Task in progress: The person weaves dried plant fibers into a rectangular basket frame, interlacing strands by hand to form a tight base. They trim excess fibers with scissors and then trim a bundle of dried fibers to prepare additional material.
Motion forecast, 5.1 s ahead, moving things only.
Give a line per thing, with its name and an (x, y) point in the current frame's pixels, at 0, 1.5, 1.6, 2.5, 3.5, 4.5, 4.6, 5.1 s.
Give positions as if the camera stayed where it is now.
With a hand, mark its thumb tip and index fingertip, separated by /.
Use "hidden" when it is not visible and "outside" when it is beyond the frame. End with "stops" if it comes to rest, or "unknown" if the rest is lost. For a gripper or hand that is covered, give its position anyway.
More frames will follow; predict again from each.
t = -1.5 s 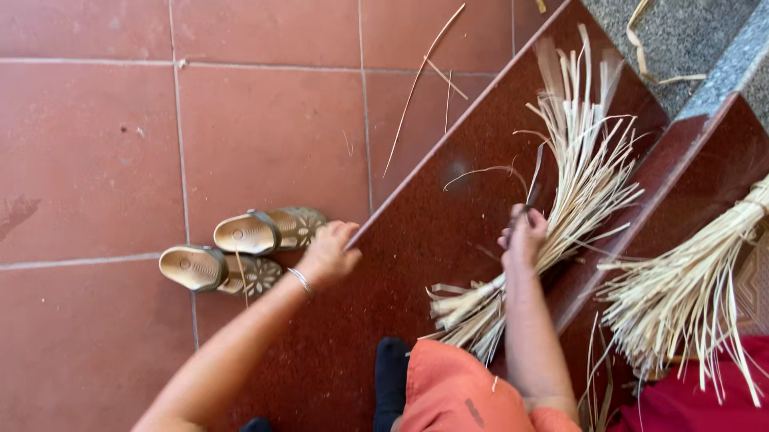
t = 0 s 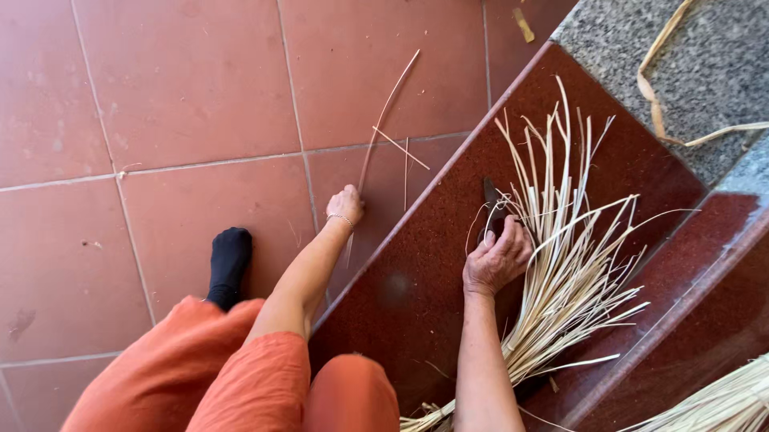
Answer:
black metal scissors: (494, 210) (506, 216) (504, 217) (495, 234) (491, 229) (424, 248) (380, 270) (200, 316)
large pile of brown dried fibers: hidden outside outside (248, 146) (239, 165) (71, 301) (58, 307) (41, 306)
rectangular wire basket frame: hidden outside outside (285, 124) (261, 136) (94, 277) (83, 284) (60, 303)
right hand: (491, 217)/(518, 197) (502, 228)/(531, 208) (502, 231)/(532, 209) (490, 243)/(520, 228) (492, 234)/(510, 226) (400, 242)/(428, 225) (349, 256)/(375, 229) (167, 328)/(195, 307)

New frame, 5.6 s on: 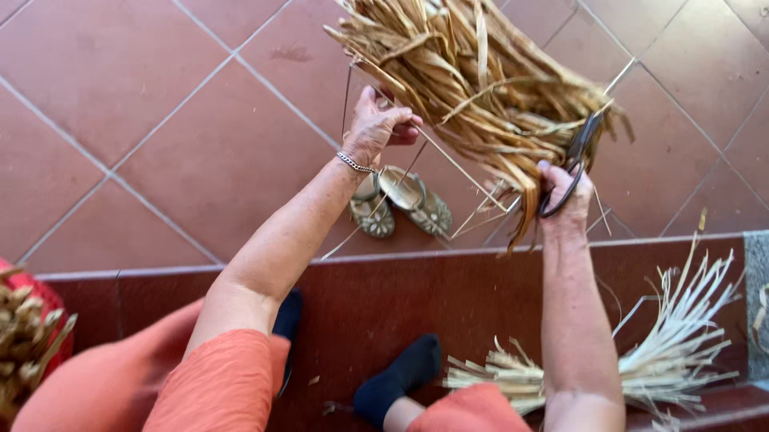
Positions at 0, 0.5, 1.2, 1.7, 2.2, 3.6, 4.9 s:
black metal scissors: (574, 156) (595, 330) outside outside outside hidden hidden
large pile of brown dried fibers: (481, 78) (429, 282) (551, 407) (545, 422) stops
rectangular wire basket frame: (487, 102) (428, 404) outside outside outside stops
left hand: (411, 107)/(398, 87) (356, 301)/(343, 273) (460, 389)/(460, 369) (426, 362)/(413, 334) (418, 364)/(426, 346) (404, 334)/(398, 332) (397, 367)/(405, 367)
right hand: (543, 157)/(551, 148) (556, 342)/(565, 317) outside outside outside (531, 410)/(514, 393) outside

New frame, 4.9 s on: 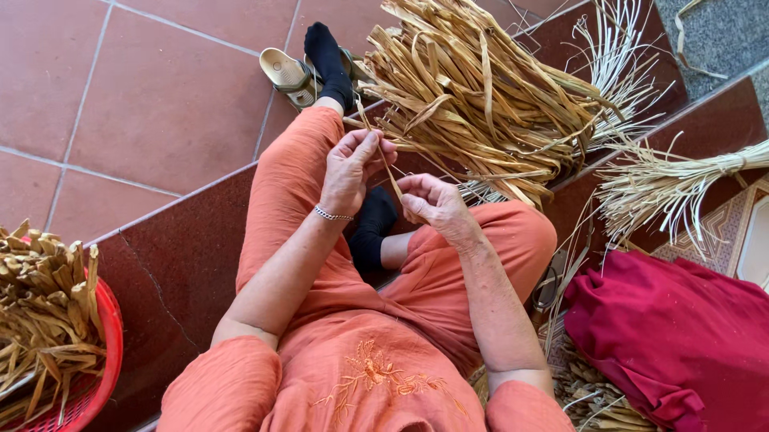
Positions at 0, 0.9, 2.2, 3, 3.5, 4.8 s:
handful of brown dried fiber strips: (382, 154) (386, 143) (386, 143) (391, 104) (393, 126) (217, 142)
left hand: (372, 135)/(379, 135) (397, 149)/(394, 136) (389, 137)/(394, 133) (379, 99)/(361, 86) (399, 128)/(404, 120) (253, 125)/(220, 103)
right hand: (405, 198)/(399, 189) (417, 124)/(424, 122) (404, 140)/(401, 136) (424, 120)/(427, 108) (405, 141)/(406, 128) (405, 128)/(415, 120)

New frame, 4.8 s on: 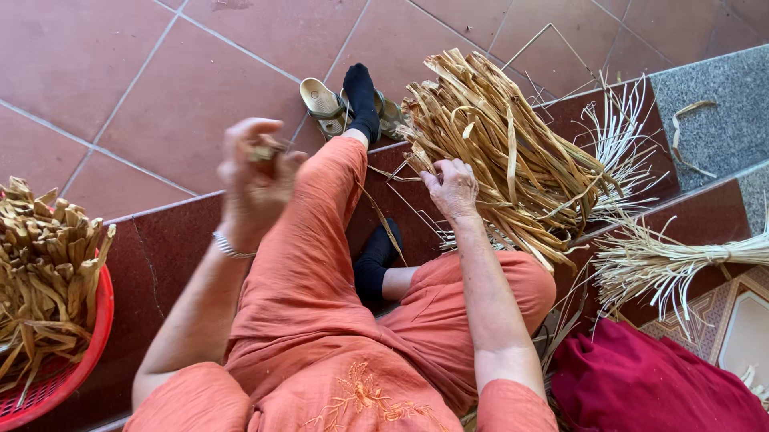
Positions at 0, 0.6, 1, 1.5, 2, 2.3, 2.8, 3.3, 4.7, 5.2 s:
handful of brown dried fiber strips: (262, 158) (353, 183) (328, 147) (79, 115) (249, 128) (326, 167) (358, 163) (322, 136) (304, 143) (310, 145)
left hand: (297, 150)/(274, 126) (426, 167)/(428, 165) (307, 115)/(320, 112) outside/(20, 92) (269, 106)/(260, 104) (383, 145)/(387, 138) (407, 150)/(409, 147) (322, 99)/(332, 108) (335, 136)/(331, 128) (340, 139)/(338, 132)
right hand: (423, 175)/(433, 170) (423, 170)/(423, 170) (450, 201)/(455, 201) (444, 178)/(446, 172) (433, 146)/(439, 144) (425, 160)/(421, 155) (416, 163)/(414, 156) (456, 199)/(459, 198) (432, 180)/(422, 166) (440, 169)/(440, 168)

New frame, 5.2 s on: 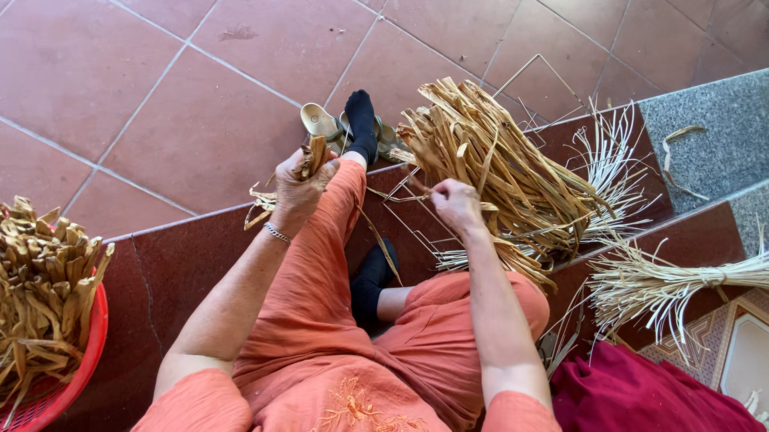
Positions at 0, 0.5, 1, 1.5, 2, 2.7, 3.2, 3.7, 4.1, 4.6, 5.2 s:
black metal scissors: hidden hidden hidden hidden hidden hidden hidden (528, 398) (528, 398) (547, 377) (456, 325)
handful of brown dried fiber strips: (306, 168) (362, 184) (372, 185) (155, 109) (297, 131) (338, 162) (331, 145) (367, 236) (410, 283) (435, 269) (380, 224)
left hand: (336, 162)/(334, 157) (409, 170)/(409, 160) (397, 161)/(404, 153) (76, 64)/(101, 59) (338, 86)/(343, 58) (326, 120)/(347, 106) (347, 135)/(375, 122) (393, 228)/(397, 204) (432, 291)/(436, 288) (464, 269)/(464, 272) (422, 211)/(421, 208)
right hand: (434, 191)/(434, 190) (427, 195)/(429, 190) (415, 211)/(419, 194) (457, 240)/(462, 227) (332, 237)/(370, 126) (346, 238)/(347, 231) (358, 262)/(371, 251) (474, 359)/(472, 355) (491, 367)/(507, 361) (525, 350)/(545, 355) (453, 298)/(435, 224)

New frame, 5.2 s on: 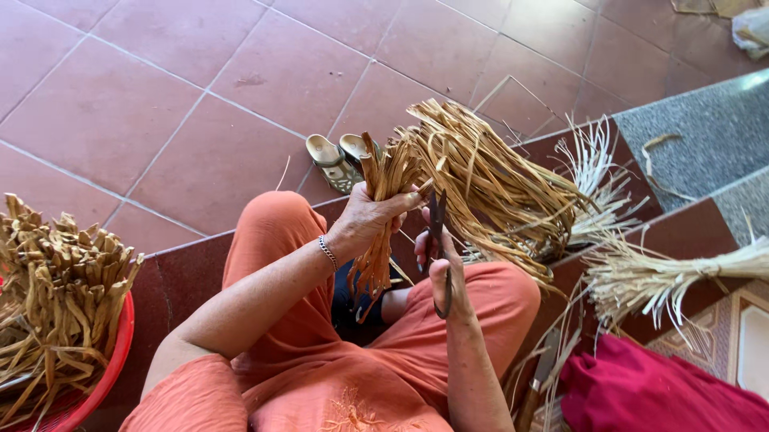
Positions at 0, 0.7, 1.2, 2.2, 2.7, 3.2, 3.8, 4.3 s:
black metal scissors: (437, 238) (421, 197) (432, 185) (419, 177) (414, 182) (426, 185) (437, 190) (424, 195)
handful of brown dried fiber strips: (379, 210) (380, 192) (375, 195) (367, 189) (367, 191) (370, 190) (371, 197) (370, 197)
left hand: (415, 195)/(415, 194) (407, 175)/(407, 172) (398, 164)/(399, 169) (393, 162)/(394, 163) (395, 170)/(396, 176) (395, 170)/(396, 185) (401, 179)/(405, 189) (398, 173)/(405, 159)
right hand: (447, 264)/(429, 210) (413, 218)/(412, 194) (441, 217)/(416, 187) (426, 194)/(409, 175) (409, 202)/(410, 175) (426, 202)/(417, 182) (437, 207)/(424, 193) (414, 209)/(425, 177)

